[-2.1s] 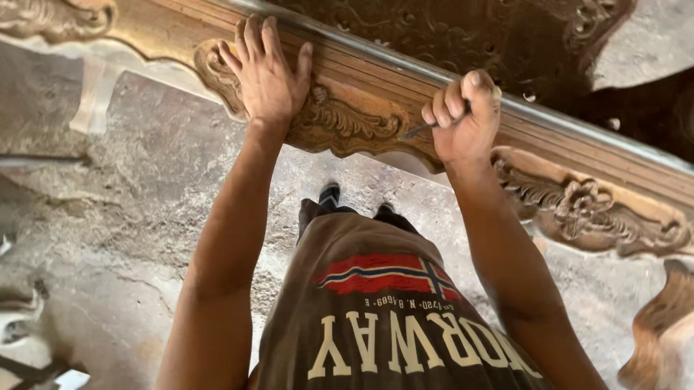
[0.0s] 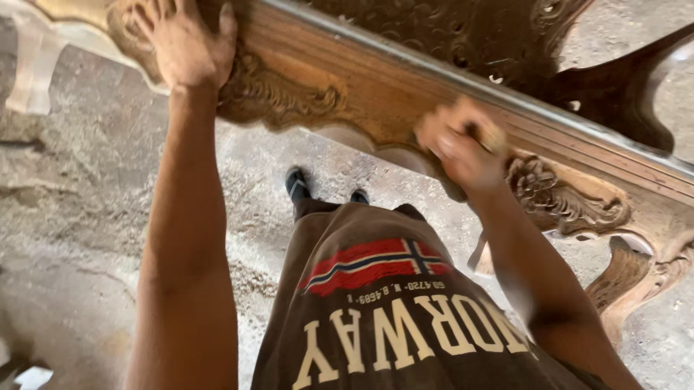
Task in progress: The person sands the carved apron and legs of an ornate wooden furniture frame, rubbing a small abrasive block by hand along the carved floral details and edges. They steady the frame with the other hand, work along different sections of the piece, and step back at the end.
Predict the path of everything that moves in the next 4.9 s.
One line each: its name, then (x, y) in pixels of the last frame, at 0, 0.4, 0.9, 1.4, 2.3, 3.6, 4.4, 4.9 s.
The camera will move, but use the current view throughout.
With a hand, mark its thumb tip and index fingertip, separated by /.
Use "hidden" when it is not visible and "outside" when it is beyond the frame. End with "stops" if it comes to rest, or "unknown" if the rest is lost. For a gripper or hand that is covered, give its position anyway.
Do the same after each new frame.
small wooden-handled scraping chisel: (477, 132) (504, 159) (534, 199) (589, 173) (548, 185) (505, 146) (488, 168) (480, 177)
left hand: (228, 3)/outside (228, 6)/outside (238, 20)/outside (368, 9)/outside (351, 10)/outside (355, 11)/outside stops
right hand: (460, 135)/(468, 145) (490, 157)/(491, 157) (499, 173)/(521, 169) (559, 159)/(562, 155) (493, 157)/(496, 163) (493, 148)/(494, 162) (474, 156)/(474, 173) (450, 148)/(460, 172)

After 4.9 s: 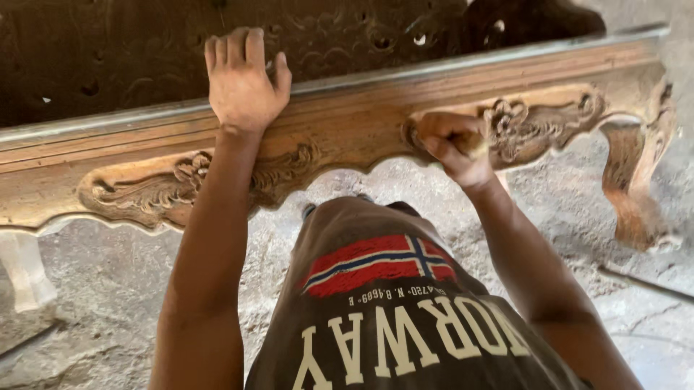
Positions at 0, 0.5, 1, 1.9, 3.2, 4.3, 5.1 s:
small wooden-handled scraping chisel: (461, 141) (479, 110) (539, 169) (513, 114) (521, 130) (523, 136) (519, 139)
left hand: (277, 61)/(259, 34) (274, 63)/(257, 38) (262, 69)/(251, 44) (269, 63)/(256, 40) (261, 64)/(250, 44) (258, 68)/(251, 41) (254, 65)/(250, 39)
right hand: (422, 132)/(442, 146) (450, 121)/(462, 129) (505, 155)/(514, 158) (460, 138)/(460, 141) (484, 148)/(486, 152) (507, 141)/(504, 155) (503, 140)/(511, 154)

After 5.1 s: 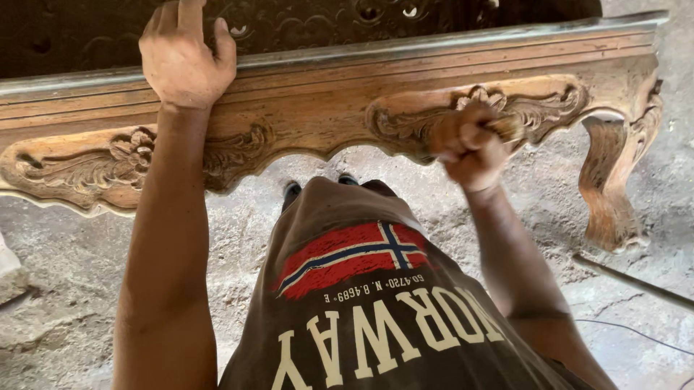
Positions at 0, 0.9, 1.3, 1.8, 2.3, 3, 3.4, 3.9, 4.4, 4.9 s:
small wooden-handled scraping chisel: (494, 130) (503, 140) (474, 124) (484, 98) (453, 115) (573, 94) (566, 120) (541, 140) (543, 167) (533, 155)
left hand: (207, 27)/outside (206, 28)/(198, 6) (212, 27)/(201, 4) (218, 28)/outside (222, 28)/(211, 8) (246, 32)/(217, 12) (250, 33)/(223, 19) (245, 34)/(215, 21) (245, 32)/(214, 15) (239, 28)/(210, 10)
right hand: (477, 131)/(486, 146) (471, 136)/(490, 129) (463, 116)/(473, 113) (456, 115)/(456, 112) (452, 130)/(454, 121) (542, 103)/(538, 114) (544, 109)/(536, 117) (540, 105)/(525, 129) (537, 131)/(524, 150) (519, 132)/(515, 147)

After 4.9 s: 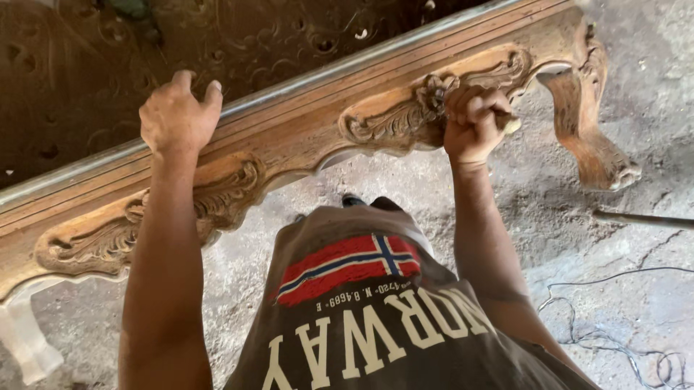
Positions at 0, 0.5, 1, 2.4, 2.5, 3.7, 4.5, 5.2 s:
small wooden-handled scraping chisel: (498, 118) (515, 100) (514, 104) (496, 95) (489, 108) (537, 135) (560, 99) (588, 163)
left hand: (215, 86)/(187, 79) (212, 83)/(186, 76) (213, 88)/(187, 84) (213, 83)/(187, 77) (216, 85)/(190, 77) (299, 265)/(299, 257) (371, 290)/(373, 292) (409, 242)/(410, 243)
right hand: (478, 101)/(481, 116) (483, 93)/(485, 111) (477, 89)/(480, 107) (465, 86)/(473, 100) (466, 89)/(473, 103) (526, 119)/(525, 137) (529, 98)/(542, 107) (562, 133)/(567, 144)

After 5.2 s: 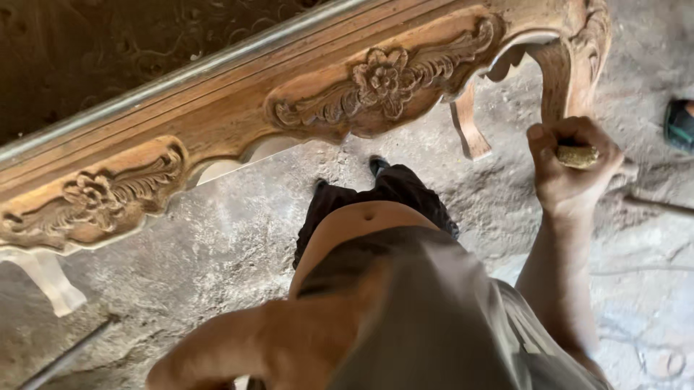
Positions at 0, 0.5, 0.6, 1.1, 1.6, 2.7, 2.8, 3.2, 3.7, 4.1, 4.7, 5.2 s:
small wooden-handled scraping chisel: (575, 156) (525, 98) (493, 74) (446, 60) (366, 92) (314, 73) (308, 65) (349, 65) (350, 49) (351, 100) (343, 72) (348, 95)
left hand: (381, 225)/(386, 225) (288, 242)/(287, 244) (286, 232)/(284, 232) (326, 48)/(305, 0) (354, 95)/(342, 49) (341, 72)/(337, 68) (344, 69)/(341, 65) (377, 73)/(372, 68) (367, 71)/(367, 63) (373, 82)/(366, 89) (365, 59)/(364, 69) (371, 76)/(366, 80)
right hand: (547, 117)/(554, 130) (479, 88)/(478, 109) (460, 73)/(458, 71) (415, 68)/(418, 74) (351, 90)/(370, 90) outside (426, 0)/outside (434, 8)/outside (429, 8)/outside (435, 11)/outside stops

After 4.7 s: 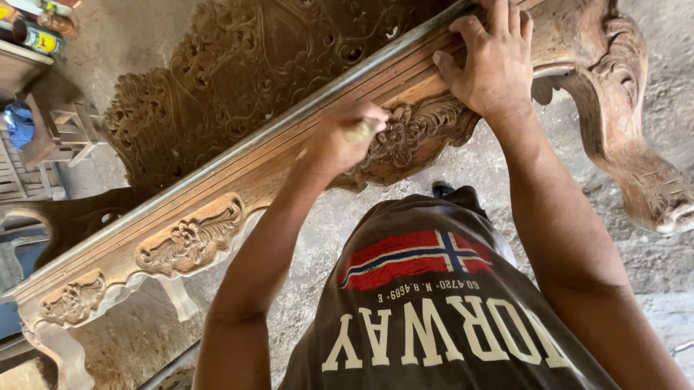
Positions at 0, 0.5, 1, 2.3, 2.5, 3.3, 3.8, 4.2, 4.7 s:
small wooden-handled scraping chisel: (362, 130) (369, 149) (375, 135) (365, 163) (396, 162) (436, 118) (462, 127) (466, 125) (468, 144)
left hand: (382, 116)/(380, 126) (389, 129)/(384, 133) (397, 138)/(388, 144) (387, 141)/(382, 148) (397, 134)/(392, 140) (409, 127)/(393, 109) (398, 128)/(389, 105) (393, 129)/(385, 104) (391, 125)/(377, 100)
right hand: (445, 61)/(464, 33) (446, 61)/(462, 35) (445, 59)/(463, 36) (445, 58)/(463, 35) (449, 59)/(463, 34) (411, 134)/(417, 127) (433, 143)/(443, 140) (445, 137)/(458, 141) (435, 140)/(439, 141)

